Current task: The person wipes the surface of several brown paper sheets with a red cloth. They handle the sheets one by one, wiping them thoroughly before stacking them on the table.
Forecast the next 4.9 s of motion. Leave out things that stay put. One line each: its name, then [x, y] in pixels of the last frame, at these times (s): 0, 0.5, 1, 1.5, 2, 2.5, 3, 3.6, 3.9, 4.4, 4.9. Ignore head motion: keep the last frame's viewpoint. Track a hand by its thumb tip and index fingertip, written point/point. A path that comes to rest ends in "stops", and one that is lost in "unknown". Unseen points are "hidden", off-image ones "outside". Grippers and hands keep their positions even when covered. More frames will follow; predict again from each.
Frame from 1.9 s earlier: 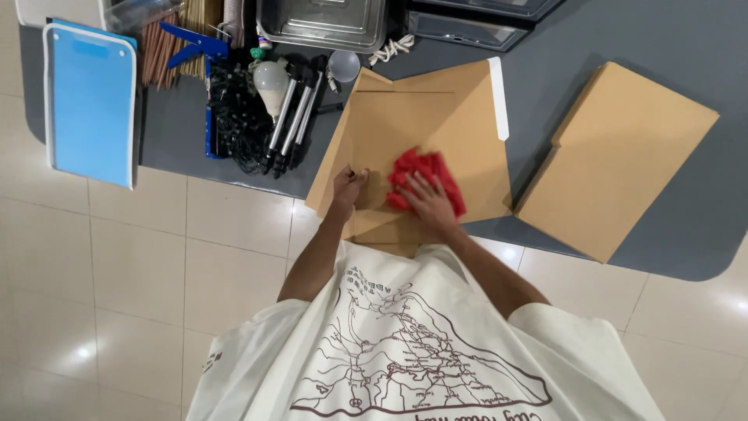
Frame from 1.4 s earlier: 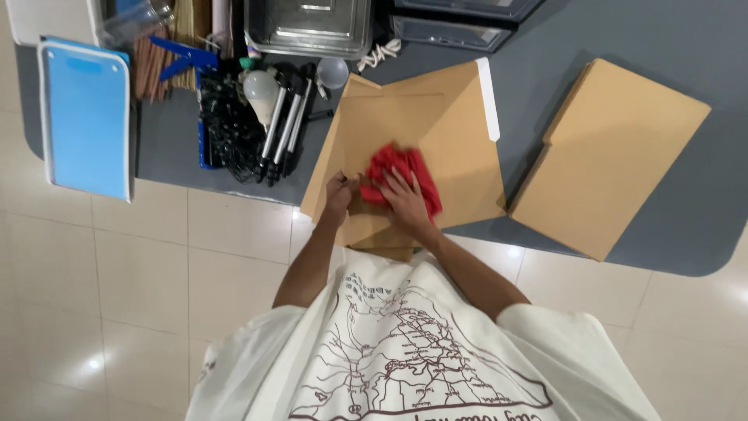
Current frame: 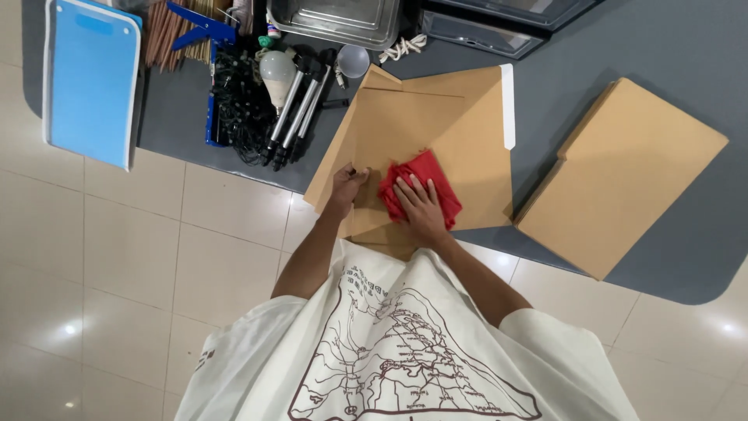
red cloth: [420, 189] [399, 141] [425, 116] [389, 110] [426, 108] [409, 120] [423, 134] [389, 192] [448, 164] [422, 215] [385, 199]
plain brown paper folder: [407, 161] [402, 169] [399, 167] [393, 170] [395, 169] [381, 172] [391, 172] [392, 169] [397, 161] [399, 163] [403, 157]
left hand: [367, 170]/[367, 162] [362, 171]/[362, 170] [361, 172]/[362, 170] [361, 173]/[360, 172] [361, 174]/[363, 171] [349, 175]/[355, 173] [354, 169]/[364, 170] [352, 159]/[367, 161] [365, 159]/[370, 163] stops
right hand: [400, 214]/[397, 182] [372, 159]/[375, 129] [394, 119]/[407, 90] [363, 129]/[364, 94] [394, 117]/[406, 85] [366, 127]/[377, 99] [386, 146]/[395, 116] [356, 209]/[359, 175] [416, 165]/[436, 139] [394, 233]/[401, 201] [350, 218]/[358, 186]

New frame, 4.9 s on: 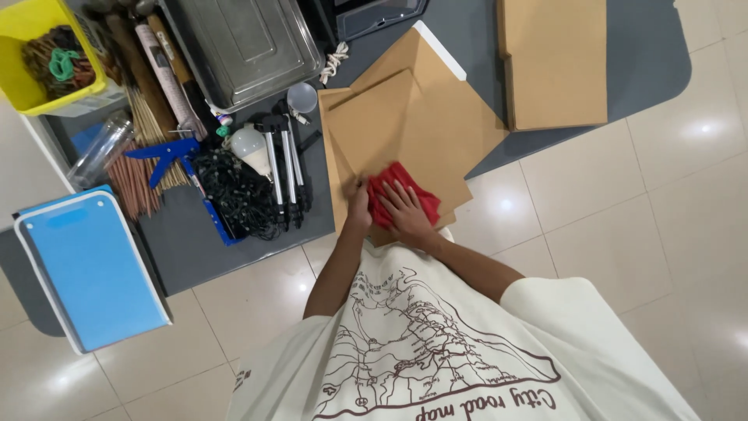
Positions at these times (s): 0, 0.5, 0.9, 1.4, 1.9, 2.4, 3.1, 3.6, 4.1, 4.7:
red cloth: [402, 195] [473, 154] [416, 170] [416, 183] [418, 164] [418, 164] [418, 164] [418, 164] [418, 164] [422, 159]
plain brown paper folder: [395, 151] [394, 154] [394, 148] [321, 142] [425, 106] [555, 69] [549, 55] [547, 56] [556, 50] [556, 50]
left hand: [362, 174]/[368, 173] [368, 174]/[370, 172] [377, 168]/[375, 170] [309, 187]/[309, 192] [418, 148]/[410, 145] [508, 124]/[500, 99] [510, 126]/[503, 109] [507, 130]/[499, 113] [423, 157]/[422, 153] [363, 201]/[361, 196]
right hand: [386, 226]/[377, 194] [449, 163]/[462, 134] [400, 192]/[403, 156] [403, 191]/[405, 162] [485, 161]/[481, 172] [598, 114]/[605, 109] [578, 117]/[598, 101] [576, 118]/[594, 103] [475, 159]/[487, 130] [417, 180]/[441, 136]

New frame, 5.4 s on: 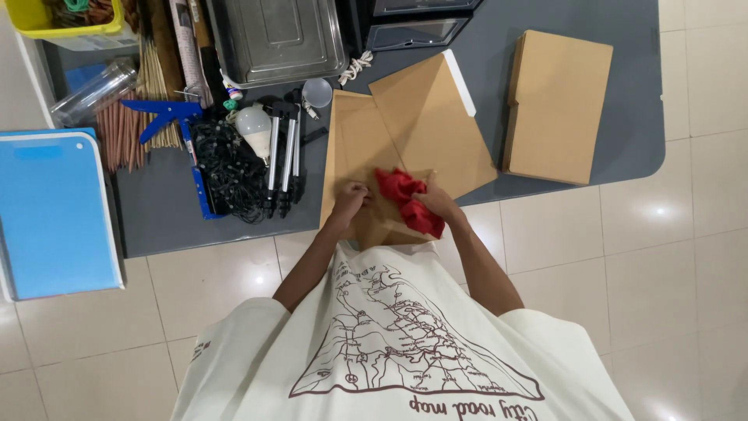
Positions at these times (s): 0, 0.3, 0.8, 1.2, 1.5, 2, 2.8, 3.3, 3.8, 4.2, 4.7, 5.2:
red cloth: [410, 200] [386, 218] [388, 212] [439, 172] [396, 193] [418, 158] [408, 170] [410, 170] [397, 161] [439, 135] [393, 167] [440, 121]
brown paper folder with white tab: [431, 133] [398, 150] [404, 149] [407, 147] [410, 145] [412, 147] [416, 153] [407, 154] [403, 144] [407, 147] stops
right hand: [413, 194]/[436, 169] [379, 215]/[379, 187] [391, 208]/[382, 198] [438, 173]/[438, 166] [378, 210]/[380, 179] [395, 165]/[405, 140] [380, 172]/[390, 155] [411, 166]/[419, 144] [406, 160]/[425, 136] [421, 164]/[434, 135] [398, 206]/[386, 181] [428, 162]/[427, 130]

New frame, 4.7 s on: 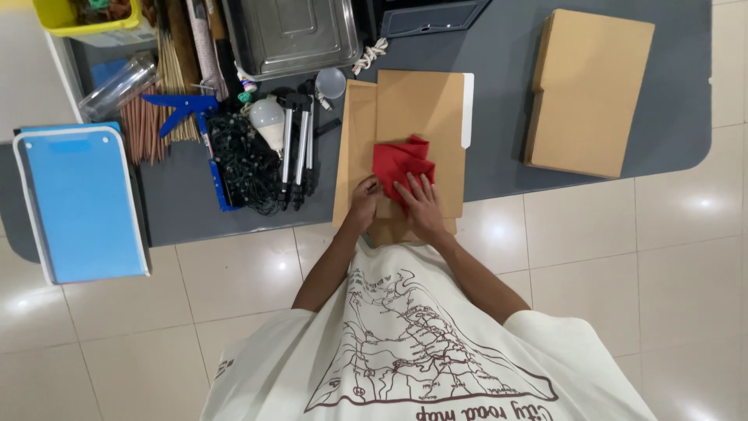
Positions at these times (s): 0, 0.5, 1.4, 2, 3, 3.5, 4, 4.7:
red cloth: [404, 167] [455, 117] [459, 110] [463, 110] [457, 87] [399, 140] [460, 83] [457, 167]
brown paper folder with white tab: [422, 144] [421, 146] [424, 144] [429, 146] [419, 146] [424, 151] [421, 150] [445, 128]
left hand: [383, 190]/[385, 177] [383, 187]/[383, 177] [384, 184]/[384, 176] [387, 186]/[386, 179] [385, 185]/[384, 176] [382, 189]/[377, 178] [385, 187]/[380, 177] [403, 161]/[404, 158]
right hand: [410, 207]/[397, 182] [441, 161]/[440, 127] [440, 138]/[453, 104] [445, 139]/[456, 107] [437, 106]/[448, 83] [396, 173]/[389, 145] [438, 100]/[451, 72] [454, 202]/[455, 169]

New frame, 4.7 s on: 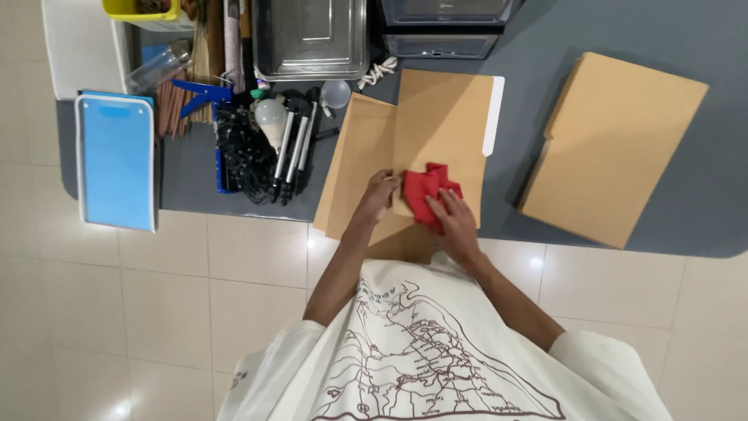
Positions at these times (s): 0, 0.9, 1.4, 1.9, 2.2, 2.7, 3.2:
red cloth: [431, 194] [537, 138] [459, 136] [383, 190] [454, 140] [365, 181] [471, 131]
brown paper folder with white tab: [445, 149] [450, 127] [408, 156] [414, 151] [411, 152] [411, 157] [417, 156]
left hand: [396, 177]/[399, 174] [361, 151]/[362, 161] [357, 190]/[360, 192] [352, 188]/[363, 188] [362, 192]/[366, 191] [343, 186]/[359, 182] [374, 193]/[371, 192]
right hand: [424, 229]/[426, 196] [531, 134]/[543, 117] [442, 155]/[455, 123] [378, 219]/[372, 187] [438, 165]/[449, 134] [365, 214]/[355, 181] [448, 153]/[462, 122]

